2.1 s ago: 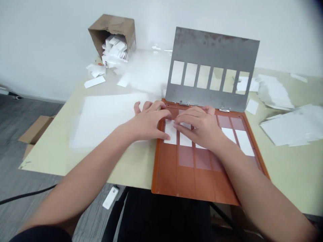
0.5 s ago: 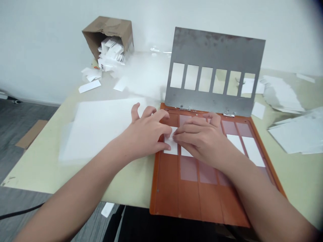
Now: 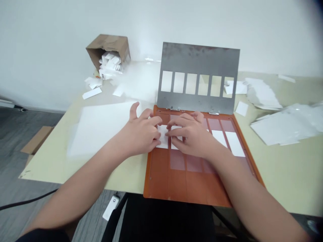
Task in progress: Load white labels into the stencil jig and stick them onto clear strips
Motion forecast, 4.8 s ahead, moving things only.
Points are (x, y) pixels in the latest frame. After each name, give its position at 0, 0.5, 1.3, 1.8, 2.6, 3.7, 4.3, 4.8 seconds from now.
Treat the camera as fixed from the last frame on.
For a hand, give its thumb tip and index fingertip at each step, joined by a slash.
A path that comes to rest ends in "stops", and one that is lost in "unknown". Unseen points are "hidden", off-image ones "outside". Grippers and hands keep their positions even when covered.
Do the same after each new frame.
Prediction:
white label with clear strip: (162, 137) (163, 136) (217, 116) (275, 128) hidden hidden hidden hidden
left hand: (158, 139)/(153, 142) (165, 149)/(154, 143) (205, 118)/(195, 109) (172, 120)/(169, 121) (178, 168)/(175, 132) (176, 168)/(174, 136) (178, 166)/(169, 145) (178, 166)/(168, 146)
right hand: (175, 136)/(169, 142) (175, 125)/(169, 126) (228, 120)/(221, 118) (266, 128)/(274, 129) (182, 137)/(181, 137) (182, 137)/(180, 140) (178, 146)/(180, 140) (179, 146)/(181, 140)

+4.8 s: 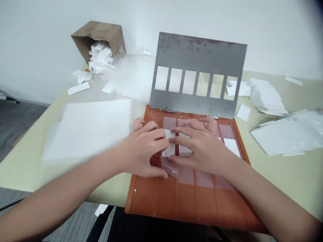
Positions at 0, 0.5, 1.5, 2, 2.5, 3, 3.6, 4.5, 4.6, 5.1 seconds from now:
left hand: (167, 177)/(158, 153) (168, 175)/(158, 153) (164, 137)/(163, 139) (164, 147)/(158, 137) (178, 173)/(172, 157) (188, 193)/(174, 157) (188, 192)/(173, 157) (188, 189)/(174, 157) (186, 188)/(174, 156) (185, 185)/(173, 156)
right hand: (170, 153)/(174, 147) (169, 154)/(174, 146) (172, 150)/(174, 146) (173, 142)/(173, 146) (175, 142)/(175, 148) (174, 139)/(173, 138) (173, 139)/(171, 138) (179, 131)/(171, 129) (177, 132)/(173, 132) (176, 133)/(174, 134)

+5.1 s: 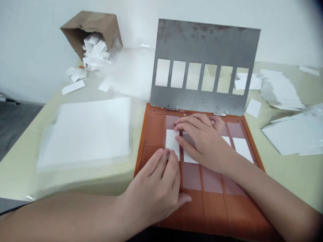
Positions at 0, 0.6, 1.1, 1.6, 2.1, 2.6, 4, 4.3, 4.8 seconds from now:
right hand: (180, 134)/(178, 134) (181, 134)/(177, 134) (182, 133)/(177, 136) (182, 134)/(176, 137) (180, 136)/(176, 137) (183, 132)/(176, 135) (185, 143)/(175, 151) stops

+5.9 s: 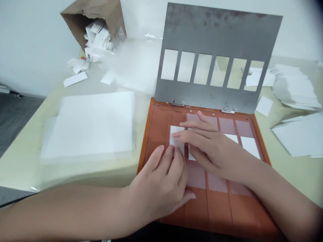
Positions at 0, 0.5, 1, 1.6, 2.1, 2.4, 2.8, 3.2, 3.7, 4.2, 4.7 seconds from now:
white label with clear strip: (177, 140) (177, 140) (178, 138) (185, 141) (198, 134) (227, 137) outside (314, 131) hidden hidden hidden
white label with clear strip: (193, 151) (193, 151) (193, 151) (193, 151) (193, 151) (193, 151) (193, 151) (193, 151) (193, 151) (198, 144) (199, 145)
left hand: (195, 190)/(183, 157) (176, 163)/(179, 158) (171, 152)/(176, 159) (180, 153)/(176, 163) (192, 145)/(184, 127) (230, 136)/(208, 145) (214, 123)/(207, 118) (192, 138)/(196, 136) (193, 175)/(189, 177) (194, 174)/(181, 170) (197, 157)/(187, 162)
right hand: (195, 146)/(178, 148) (202, 141)/(186, 144) (185, 133)/(180, 127) (188, 138)/(188, 130) (196, 144)/(196, 129) (225, 150)/(226, 134) outside (305, 135)/(311, 124) (212, 143)/(208, 146) (201, 145)/(200, 149) (208, 148)/(200, 148)

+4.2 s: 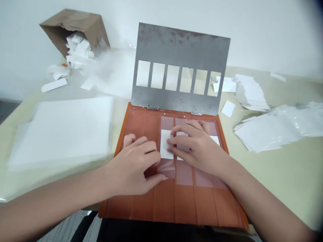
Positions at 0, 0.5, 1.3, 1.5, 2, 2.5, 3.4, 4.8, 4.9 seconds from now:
left hand: (163, 172)/(151, 169) (164, 156)/(156, 161) (162, 145)/(159, 144) (167, 165)/(164, 163) (179, 192)/(172, 160) (177, 190)/(172, 158) (177, 189)/(172, 159) stops
right hand: (170, 145)/(171, 148) (173, 147)/(170, 148) (170, 149)/(172, 149) (171, 147)/(172, 150) (173, 143)/(172, 148) (174, 140)/(175, 145) (175, 139)/(176, 145) (176, 131)/(169, 124) (175, 132)/(170, 134)

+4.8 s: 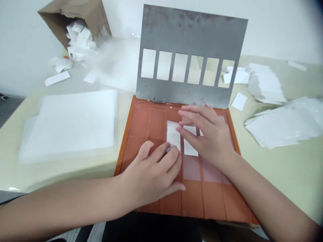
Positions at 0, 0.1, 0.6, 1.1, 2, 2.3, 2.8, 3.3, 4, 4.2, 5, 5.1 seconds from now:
white label with clear strip: (174, 138) (174, 138) (173, 137) (173, 137) (173, 137) (173, 137) (174, 137) (172, 136) (186, 132) (253, 111) (257, 128) (258, 128)
left hand: (185, 182)/(177, 155) (186, 182)/(178, 155) (184, 183)/(178, 156) (184, 182)/(178, 155) (184, 182)/(178, 156) (185, 183)/(178, 156) (186, 185)/(178, 155) (178, 165)/(175, 153) (172, 147)/(175, 142) (166, 139)/(170, 131) (169, 140)/(173, 132) (169, 140)/(173, 132)
right hand: (183, 125)/(177, 118) (183, 126)/(177, 128) (182, 135)/(174, 139) (182, 136)/(174, 140) (184, 137)/(174, 140) (184, 140)/(176, 144) (185, 140)/(171, 142) (178, 133)/(177, 129) (192, 128)/(192, 118) (268, 107)/(249, 95) (251, 135)/(253, 123) (253, 135)/(253, 124)

